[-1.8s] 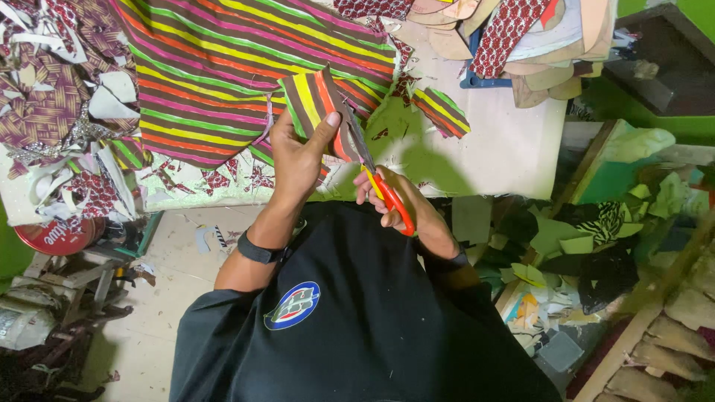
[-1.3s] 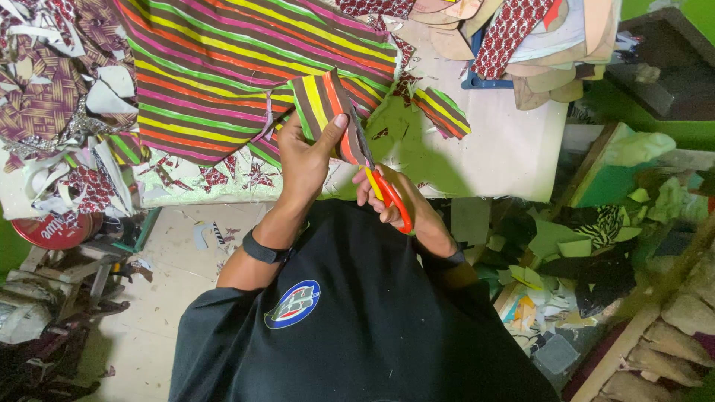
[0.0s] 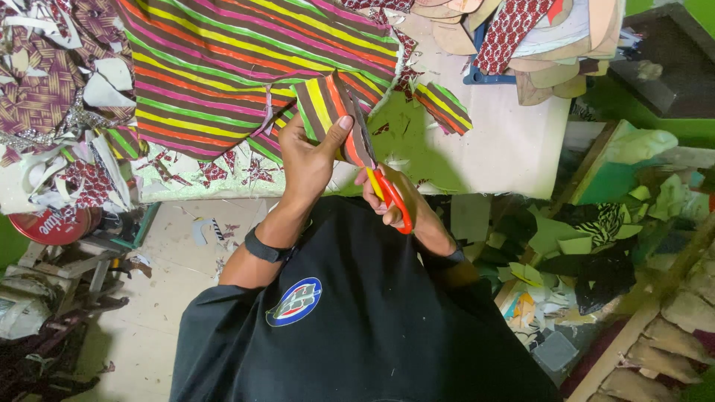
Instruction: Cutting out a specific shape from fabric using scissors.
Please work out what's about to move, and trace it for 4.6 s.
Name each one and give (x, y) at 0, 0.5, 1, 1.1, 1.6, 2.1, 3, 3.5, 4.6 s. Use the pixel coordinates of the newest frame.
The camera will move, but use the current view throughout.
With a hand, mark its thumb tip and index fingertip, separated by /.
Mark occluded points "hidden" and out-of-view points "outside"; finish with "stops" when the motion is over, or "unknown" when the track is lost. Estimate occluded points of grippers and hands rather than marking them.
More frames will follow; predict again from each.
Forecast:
small striped fabric piece: (330, 113) (332, 116) (330, 115) (328, 114) (316, 126) (318, 136) stops
left hand: (348, 120)/(344, 108) (350, 121)/(346, 110) (350, 122)/(344, 108) (347, 120)/(339, 101) (336, 135)/(333, 117) (342, 148)/(337, 137) (343, 146)/(339, 140) (344, 147)/(340, 144) (341, 141)/(337, 137)
right hand: (391, 224)/(362, 182) (388, 222)/(364, 183) (389, 220)/(366, 185) (383, 222)/(364, 186) (359, 201)/(363, 179) (356, 212)/(364, 174) (346, 218)/(373, 166) (345, 217)/(382, 182) (342, 213)/(382, 164)

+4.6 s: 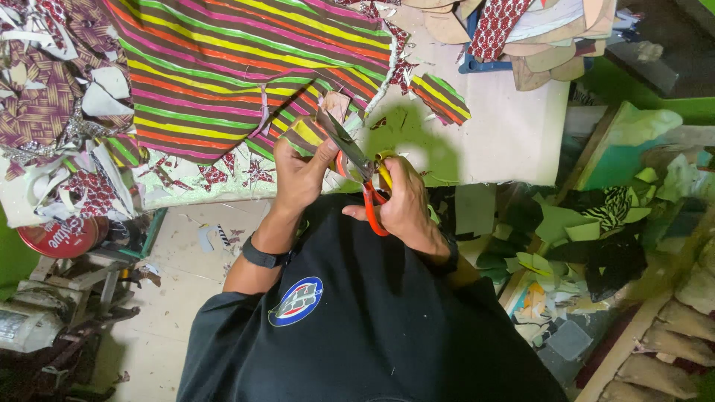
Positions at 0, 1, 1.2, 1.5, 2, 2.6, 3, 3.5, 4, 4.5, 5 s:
orange and yellow handled scissors: (366, 170) (371, 168) (371, 168) (371, 168) (400, 160) (414, 156) (455, 156) (506, 132) (498, 131) (436, 153) (337, 152)
small striped fabric piece: (314, 137) (322, 142) (322, 145) (322, 146) (319, 139) (361, 131) (408, 174) (462, 110) (465, 93) (457, 95) (457, 95)
left hand: (337, 140)/(333, 136) (343, 144)/(338, 139) (345, 146)/(339, 140) (347, 148)/(340, 142) (339, 142)/(335, 138) (359, 118)/(374, 124) (421, 167)/(409, 172) (439, 104)/(433, 105) (444, 75)/(436, 65) (447, 163)/(449, 137) (341, 133)/(350, 140)
right hand: (343, 212)/(380, 162) (345, 212)/(383, 162) (344, 209)/(382, 165) (345, 212)/(383, 163) (372, 194)/(387, 160) (390, 168)/(403, 156) (432, 166)/(445, 164) (485, 130)/(497, 130) (479, 131)/(492, 129) (424, 169)/(435, 161) (345, 176)/(350, 150)

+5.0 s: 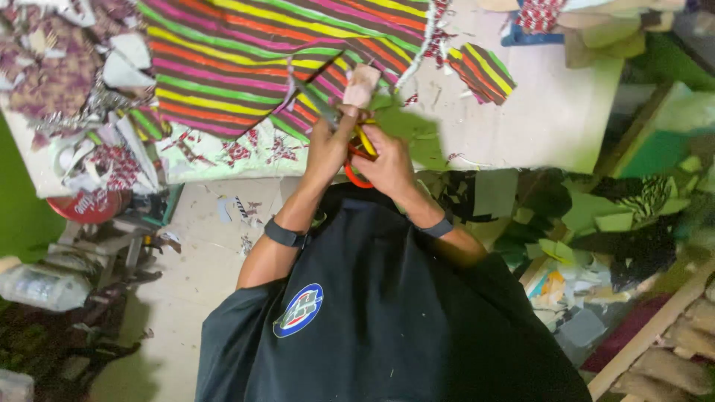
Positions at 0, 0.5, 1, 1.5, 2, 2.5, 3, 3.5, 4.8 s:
orange and yellow handled scissors: (343, 128) (385, 85) (401, 104) (338, 131) (333, 116) (345, 106) (335, 105) (325, 108) (291, 85)
pink pattern template: (360, 88) (360, 88) (349, 89) (322, 168) (288, 139) (295, 103) (285, 109) (275, 108) (243, 105)
large striped fabric sheet: (274, 39) (274, 39) (274, 39) (274, 39) (274, 39) (297, 50) (297, 55) (298, 63) (289, 53)
left hand: (348, 108)/(358, 115) (320, 90)/(327, 95) (344, 96)/(333, 89) (329, 168)/(332, 150) (217, 144)/(209, 132) (238, 116)/(237, 113) (255, 117)/(241, 94) (230, 111)/(244, 106) (238, 130)/(239, 126)
right hand: (350, 155)/(357, 127) (382, 110)/(395, 88) (396, 128)/(409, 114) (341, 154)/(348, 132) (323, 138)/(332, 123) (325, 125)/(337, 122) (318, 127)/(326, 123) (308, 125)/(315, 123) (279, 113)/(291, 102)

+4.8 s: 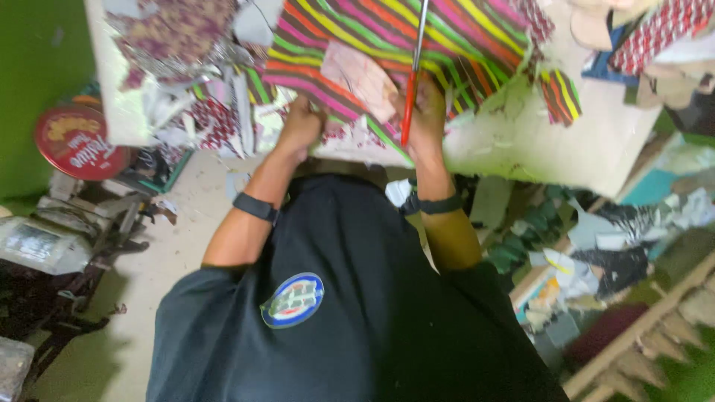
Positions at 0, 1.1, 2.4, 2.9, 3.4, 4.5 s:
orange and yellow handled scissors: (413, 74) (380, 88) (365, 86) (359, 88) (357, 85) (386, 200)
pink pattern template: (360, 79) (336, 93) (326, 94) (322, 96) (319, 95) (346, 83)
large striped fabric sheet: (397, 45) (434, 55) (427, 60) (424, 59) (424, 59) (425, 87)
left hand: (325, 103)/(326, 99) (318, 102)/(323, 85) (330, 94)/(326, 88) (330, 94)/(326, 82) (336, 102)/(330, 88) (360, 91)/(355, 78)
right hand: (392, 97)/(405, 90) (364, 107)/(376, 99) (353, 104)/(366, 100) (349, 107)/(361, 102) (347, 104)/(360, 98) (391, 219)/(372, 215)

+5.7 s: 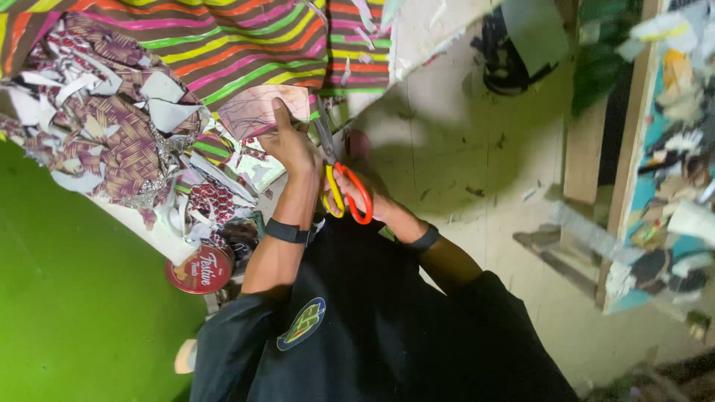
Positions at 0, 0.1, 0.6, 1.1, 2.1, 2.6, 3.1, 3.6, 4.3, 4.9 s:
pink pattern template: (265, 109) (269, 110) (273, 110) (276, 110) (279, 112) stops
large striped fabric sheet: (251, 39) (257, 40) (267, 41) (272, 42) (274, 43) (273, 44) stops
left hand: (279, 102)/(262, 101) (281, 103)/(263, 100) (285, 105)/(278, 101) (289, 103)/(291, 102) stops
right hand: (341, 176)/(327, 187) (338, 177)/(327, 188) (327, 180)/(321, 188) (327, 179)/(325, 198) (332, 183)/(327, 190) (326, 180)/(326, 183) (325, 177)/(326, 183) (326, 175)/(325, 182) (323, 181)/(323, 180) (333, 181)/(326, 182)

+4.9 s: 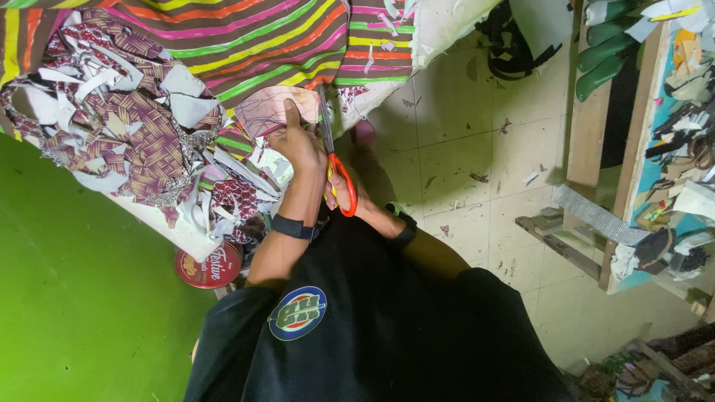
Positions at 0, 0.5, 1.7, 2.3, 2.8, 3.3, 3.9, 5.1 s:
orange and yellow handled scissors: (330, 151) (329, 147) (331, 149) (330, 148) (332, 147) (334, 145) (361, 159) (354, 162)
pink pattern template: (277, 109) (277, 111) (279, 111) (277, 111) (279, 110) (268, 106) (257, 114) (243, 104)
large striped fabric sheet: (270, 39) (270, 38) (270, 39) (266, 40) (267, 40) (265, 31) (291, 36) (249, 27)
left hand: (288, 102)/(286, 98) (289, 104)/(287, 103) (291, 105)/(281, 101) (288, 105)/(282, 102) (290, 105)/(282, 99) (280, 101)/(267, 96) (270, 113)/(256, 104) (259, 99)/(251, 95)
right hand: (335, 176)/(328, 176) (328, 170)/(330, 177) (333, 173)/(332, 182) (334, 172)/(332, 179) (331, 167)/(334, 175) (355, 164)/(332, 173) (379, 153)/(373, 190) (397, 169)/(364, 193)

